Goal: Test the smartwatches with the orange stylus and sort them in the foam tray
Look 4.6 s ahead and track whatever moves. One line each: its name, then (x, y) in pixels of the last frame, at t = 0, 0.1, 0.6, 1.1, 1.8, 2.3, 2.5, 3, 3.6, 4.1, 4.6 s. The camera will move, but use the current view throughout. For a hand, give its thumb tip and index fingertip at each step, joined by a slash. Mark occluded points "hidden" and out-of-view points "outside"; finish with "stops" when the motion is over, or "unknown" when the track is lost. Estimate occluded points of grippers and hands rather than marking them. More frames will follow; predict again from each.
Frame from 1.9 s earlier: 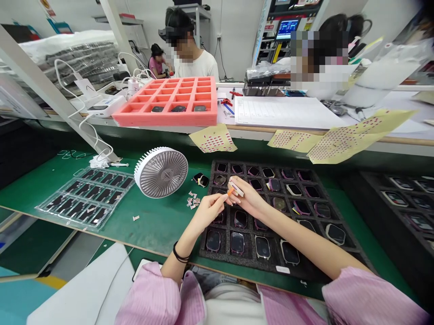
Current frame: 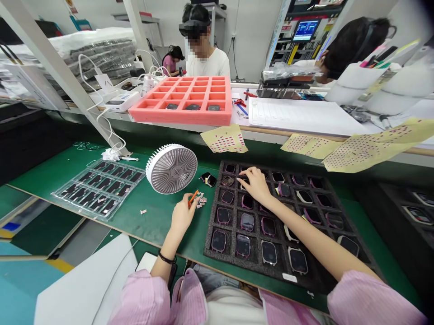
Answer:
orange stylus: (193, 197) (195, 197) (217, 190) (227, 193) (228, 193) (222, 192) (217, 190) (196, 197) (211, 197) (234, 194) (236, 196)
purple smartwatch: (228, 181) (228, 181) (229, 180) (234, 189) (233, 190) (230, 189) (227, 189) (232, 180) stops
purple smartwatch: (227, 197) (227, 197) (227, 197) (227, 197) (227, 197) (227, 197) (227, 197) (227, 197) (227, 196) (242, 193) (243, 193)
left hand: (199, 198)/(196, 197) (199, 197)/(198, 195) (216, 194)/(220, 197) (226, 196)/(227, 206) (227, 197)/(229, 209) (228, 194)/(221, 204) (225, 190)/(220, 200) (203, 196)/(199, 203) (209, 201)/(211, 204) (234, 197)/(234, 210) (236, 198)/(236, 211)
right hand: (236, 179)/(239, 179) (228, 178)/(233, 180) (227, 176)/(227, 176) (227, 177)/(230, 185) (227, 178)/(229, 188) (226, 177)/(229, 182) (223, 179)/(226, 184) (228, 173)/(232, 173) (221, 199)/(225, 196) (235, 181)/(237, 188) (237, 181)/(237, 186)

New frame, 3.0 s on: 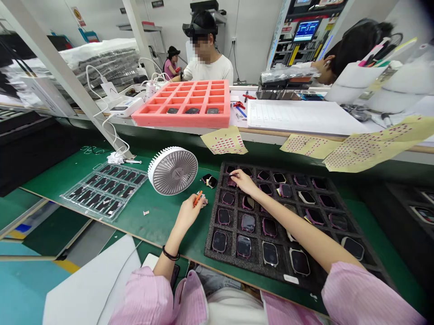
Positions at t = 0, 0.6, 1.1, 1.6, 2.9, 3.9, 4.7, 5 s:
orange stylus: (197, 198) (211, 198) (234, 195) (235, 196) (200, 194) (211, 199) (243, 193) (248, 198)
purple smartwatch: (228, 198) (227, 197) (241, 193) (242, 194) (211, 199) (230, 197) stops
purple smartwatch: (248, 202) hidden hidden hidden hidden (248, 200) (259, 195) (257, 195)
left hand: (203, 197)/(200, 204) (209, 202)/(212, 205) (233, 198)/(233, 210) (235, 199)/(236, 212) (205, 196)/(203, 206) (211, 206)/(211, 204) (242, 196)/(241, 204) (249, 200)/(248, 211)
right hand: (229, 174)/(232, 174) (222, 200)/(225, 197) (234, 181)/(236, 189) (236, 182)/(236, 187) (208, 213)/(199, 195) (243, 204)/(249, 200) (254, 184)/(252, 189) (251, 183)/(256, 194)

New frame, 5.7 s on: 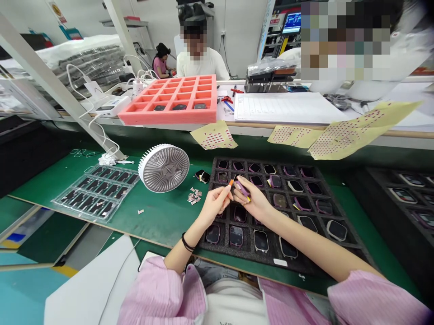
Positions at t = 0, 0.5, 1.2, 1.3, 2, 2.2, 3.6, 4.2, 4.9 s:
orange stylus: (230, 184) (200, 184) (188, 196) (192, 195) (247, 197) (248, 197) (210, 190) (190, 194) (226, 197)
purple smartwatch: (242, 189) (240, 179) (239, 193) stops
left hand: (233, 186)/(233, 199) (209, 185)/(204, 195) (192, 198)/(189, 202) (197, 196)/(195, 199) (246, 199)/(247, 213) (247, 198)/(247, 212) (222, 188)/(216, 197) (197, 194)/(191, 202) (225, 199)/(229, 199)
right hand: (236, 178)/(240, 184) (240, 175)/(238, 172) (255, 191)/(261, 192) (254, 195)/(259, 195) (248, 185)/(247, 187) (248, 182)/(248, 190) unknown

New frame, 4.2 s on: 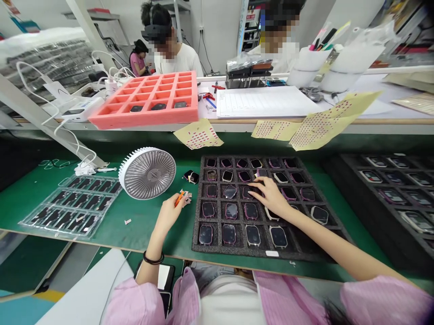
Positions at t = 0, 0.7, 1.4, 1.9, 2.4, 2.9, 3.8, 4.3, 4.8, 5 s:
orange stylus: (179, 198) (216, 197) (243, 204) (246, 208) (246, 207) (233, 202) (191, 197) (208, 200) (242, 201) (243, 202)
purple smartwatch: hidden (271, 190) (256, 202) (253, 204) (253, 206) (244, 207) (268, 192) stops
purple smartwatch: (288, 193) (288, 193) (288, 193) (288, 193) (288, 193) (288, 193) (287, 191) (284, 190) (251, 199) (251, 198)
left hand: (187, 197)/(181, 206) (215, 200)/(219, 199) (240, 208)/(243, 219) (243, 211)/(245, 224) (245, 211)/(245, 226) (242, 205)/(237, 214) (198, 198)/(196, 200) (215, 201)/(213, 205) (240, 204)/(240, 213) (241, 204)/(242, 218)
right hand: (252, 190)/(251, 186) (262, 194)/(263, 190) (255, 193)/(251, 193) (248, 193)/(248, 197) (248, 194)/(242, 194) (241, 196)/(239, 195) (280, 188)/(286, 192) (287, 181)/(286, 185) (250, 188)/(242, 187) (250, 187)/(243, 186)

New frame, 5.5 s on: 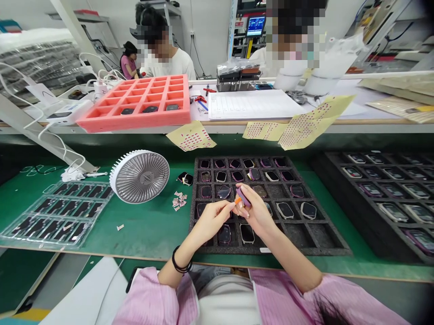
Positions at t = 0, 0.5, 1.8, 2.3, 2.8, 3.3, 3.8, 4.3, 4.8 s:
orange stylus: (237, 202) (234, 198) (180, 196) (239, 200) (240, 203) (239, 203) (229, 202) (179, 198) (219, 184)
purple smartwatch: (243, 198) (243, 199) (278, 190) stops
purple smartwatch: (296, 190) (296, 190) (299, 185) (248, 198) (248, 199) (246, 199) (240, 203) (301, 186) (296, 190)
left hand: (235, 204)/(237, 217) (235, 199)/(233, 214) (185, 198)/(183, 203) (236, 204)/(237, 217) (236, 206)/(237, 219) (237, 206)/(238, 219) (241, 202)/(236, 212) (183, 200)/(180, 202) (213, 197)/(214, 194)
right hand: (241, 188)/(236, 187) (239, 189)/(234, 192) (286, 182)/(294, 185) (243, 186)/(243, 191) (243, 186)/(239, 191) (242, 187)/(241, 192) (237, 191)/(236, 192) (296, 180)/(302, 181) (301, 194)/(298, 187)

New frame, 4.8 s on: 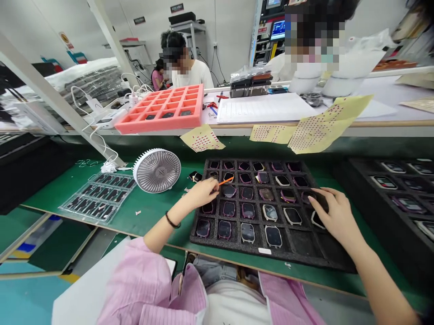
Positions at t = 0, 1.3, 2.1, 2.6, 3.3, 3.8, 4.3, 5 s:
stack of purple and white smartwatches: hidden (229, 206) (250, 204) (248, 206) (272, 210) (268, 205) (238, 208) (225, 208)
left hand: (217, 193)/(218, 191) (227, 213)/(237, 206) (257, 217)/(262, 200) (243, 210)/(254, 201) (270, 214)/(276, 208) (273, 218)/(276, 202) (231, 217)/(243, 205) (194, 200)/(196, 198)
right hand: (309, 199)/(308, 192) (315, 220)/(308, 215) (314, 219)/(307, 214) (314, 220)/(307, 215) (320, 220)/(311, 215) (301, 214)/(296, 204) (233, 212)/(233, 196) (230, 200)/(220, 194)

